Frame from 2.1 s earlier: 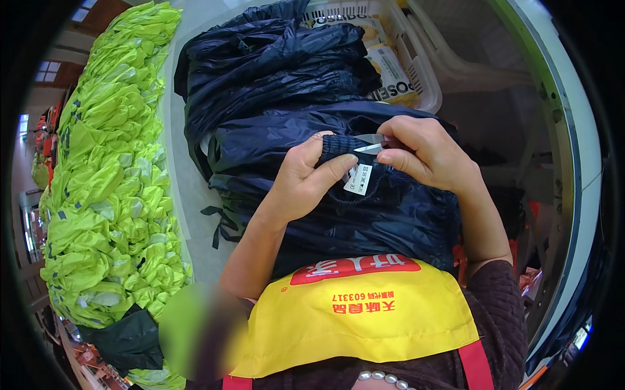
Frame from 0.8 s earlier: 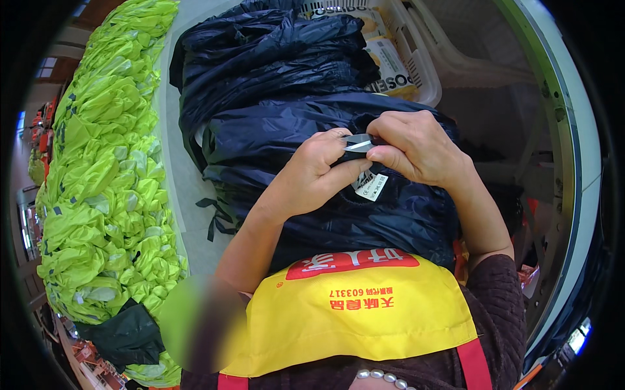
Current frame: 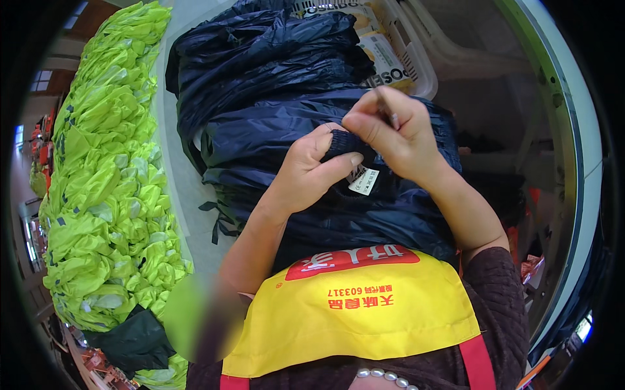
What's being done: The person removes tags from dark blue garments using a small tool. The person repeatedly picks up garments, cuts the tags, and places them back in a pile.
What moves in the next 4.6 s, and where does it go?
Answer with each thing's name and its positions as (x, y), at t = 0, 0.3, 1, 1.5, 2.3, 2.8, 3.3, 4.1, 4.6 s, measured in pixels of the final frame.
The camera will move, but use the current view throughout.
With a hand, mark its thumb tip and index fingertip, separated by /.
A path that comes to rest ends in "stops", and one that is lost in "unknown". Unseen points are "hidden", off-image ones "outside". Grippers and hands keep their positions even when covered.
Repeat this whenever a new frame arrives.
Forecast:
small metal thread snips: (387, 110) (376, 124) (353, 152) (356, 102) (317, 199) (328, 121) (358, 94) (335, 146) (329, 148)
navy elastic-waist rain pants: (342, 197) (337, 196) (341, 202) (370, 176) (278, 170) (330, 190) (338, 183) (336, 187) (337, 188)
left hand: (356, 162)/(359, 155) (348, 164)/(351, 156) (347, 173)/(355, 155) (353, 183)/(352, 168) (243, 114)/(269, 119) (314, 133)/(321, 132) (315, 136)/(322, 136) (311, 142)/(315, 152) (324, 155)/(324, 157)
right hand: (350, 124)/(354, 121) (378, 118)/(377, 124) (364, 159)/(384, 155) (351, 132)/(327, 112) (300, 211)/(305, 199) (302, 162)/(300, 111) (332, 98)/(333, 104) (340, 158)/(345, 150) (339, 156)/(343, 153)

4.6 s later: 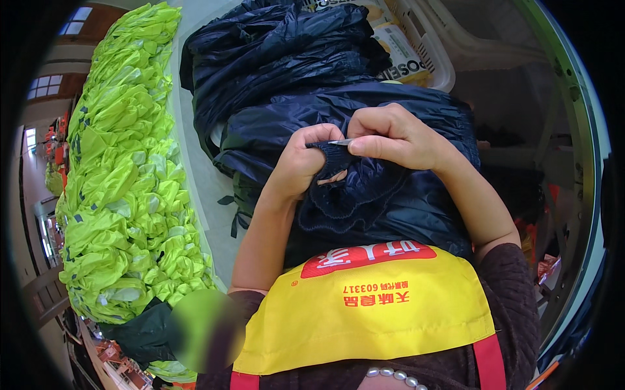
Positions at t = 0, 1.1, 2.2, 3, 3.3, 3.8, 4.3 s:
small metal thread snips: (345, 142) (392, 115) (348, 152) (356, 145) (352, 156) (369, 131) (348, 151)
left hand: (340, 149)/(340, 152) (351, 154)/(351, 158) (333, 149)/(333, 155) (340, 157)/(338, 162) (344, 162)/(342, 165) (332, 151)/(333, 158) (331, 152)/(334, 156)
right hand: (355, 151)/(360, 147) (368, 132)/(359, 120) (356, 159)/(360, 158) (365, 147)/(366, 155) (360, 165)/(367, 164) (379, 136)/(374, 148) (358, 155)/(363, 159)

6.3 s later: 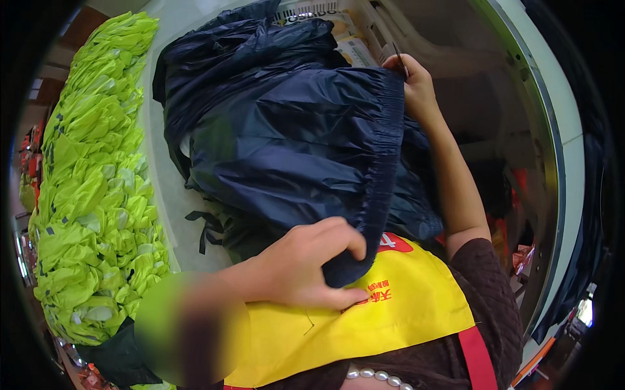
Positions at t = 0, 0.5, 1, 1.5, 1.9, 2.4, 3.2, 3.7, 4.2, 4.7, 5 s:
small metal thread snips: (400, 61) (421, 78) (421, 134) (419, 138) (421, 142) (404, 148) (399, 136) (417, 141) (438, 144) (456, 147) (416, 161)
navy elastic-waist rain pants: (308, 151) (321, 151) (329, 153) (310, 147) (301, 152) (299, 158) (302, 157) (302, 157) (312, 146) (306, 169) (300, 166)
left hand: (358, 295)/(359, 257) (402, 268)/(397, 233) (398, 267)/(397, 229) (385, 166)/(391, 140) (378, 150)/(377, 144) (376, 144)/(373, 144) (374, 135)/(371, 140) (373, 172)/(377, 155) (346, 176)/(343, 174) (244, 208)/(226, 160) (242, 207)/(228, 164)
right hand: (380, 74)/(384, 66) (402, 84)/(403, 81) (406, 149)/(411, 139) (403, 151)/(407, 143) (401, 153)/(407, 153) (411, 157)/(415, 148) (407, 142)/(419, 139) (400, 161)/(407, 152) (418, 158)/(420, 145) (438, 159)/(439, 147) (414, 165)/(408, 146)

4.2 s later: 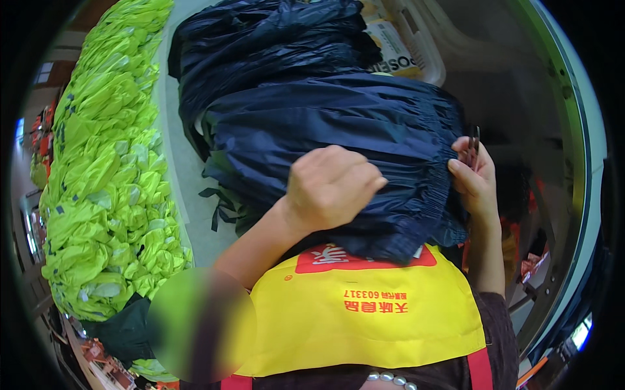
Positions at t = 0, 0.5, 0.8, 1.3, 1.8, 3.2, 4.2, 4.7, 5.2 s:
small metal thread snips: (474, 149) (491, 155) (448, 164) (430, 155) (428, 154) (517, 143) hidden hidden hidden
navy elastic-waist rain pants: (337, 135) (330, 158) (323, 154) (329, 155) (324, 150) (350, 135) stops
left hand: (374, 176)/(372, 174) (260, 197)/(242, 145) (258, 195)/(244, 149) (274, 144)/(260, 113) (227, 120)/(235, 107) (312, 138)/(296, 82) (359, 151)/(363, 141) (309, 93)/(291, 79) (324, 88)/(319, 101)
right hand: (452, 162)/(455, 147) (471, 165)/(473, 152) (445, 167)/(443, 148) (432, 149)/(421, 138) (434, 152)/(420, 140) (501, 145)/(500, 144) (465, 144)/(463, 142) (429, 141)/(428, 140) (433, 150)/(432, 149)

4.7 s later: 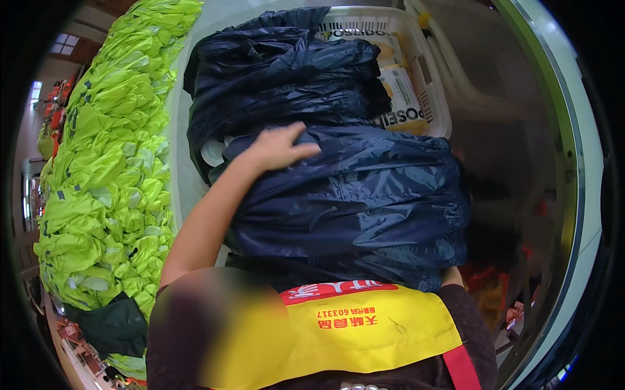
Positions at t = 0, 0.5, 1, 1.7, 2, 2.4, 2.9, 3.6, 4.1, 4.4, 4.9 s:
small metal thread snips: hidden hidden hidden (370, 116) (399, 144) (430, 179) (465, 228) (491, 203) (492, 192) (474, 194) (475, 209)
navy elastic-waist rain pants: hidden (280, 84) (300, 71) (287, 147) (316, 158) (347, 166) (345, 210) (425, 115) (386, 194) (402, 182) (412, 210)
left hand: (314, 148)/(300, 128) (331, 140)/(325, 150) (297, 77)/(284, 65) (366, 236)/(366, 226) (257, 142)/(267, 101) (244, 107)/(253, 98) (180, 245)/(180, 214) (348, 13)/outside (352, 270)/(355, 257) (403, 268)/(403, 240) (406, 158)/(417, 152)
right hand: (426, 199)/(426, 197) (430, 206)/(429, 204) (373, 132)/(367, 128) (343, 126)/(361, 102) (413, 145)/(406, 133) (450, 187)/(453, 163) (430, 230)/(443, 221) (465, 196)/(469, 189) (477, 184)/(472, 181) (453, 194)/(453, 188) (456, 208)/(458, 200)

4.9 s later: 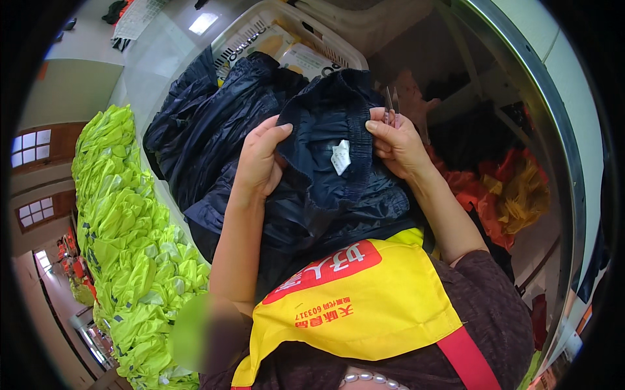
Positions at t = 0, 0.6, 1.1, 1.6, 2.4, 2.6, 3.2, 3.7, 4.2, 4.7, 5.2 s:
small metal thread snips: (392, 109) (402, 112) (374, 139) (356, 116) (315, 79) (304, 95) (311, 89) (317, 84) (313, 70) (326, 119) (341, 106)
navy elastic-waist rain pants: (308, 161) (296, 167) (273, 103) (243, 143) (235, 164) (240, 166) (242, 168) (235, 166) (244, 162) (239, 165) (245, 166)
left hand: (287, 125)/(295, 112) (279, 224)/(287, 197) (218, 66)/(222, 56) (331, 149)/(320, 108) (292, 156)/(306, 131) (299, 137)/(314, 134) (302, 147)/(309, 135) (324, 161)/(318, 144) (329, 162)/(326, 149) (332, 151)/(330, 136) (325, 152)/(325, 136)
right hand: (371, 124)/(370, 116) (380, 111)/(383, 106) (374, 144)/(370, 129) (345, 132)/(343, 140) (300, 101)/(310, 91) (295, 124)/(291, 101) (336, 165)/(329, 151) (299, 106)/(313, 98) (294, 94)/(308, 92) (311, 138)/(294, 115) (317, 118)/(322, 114)

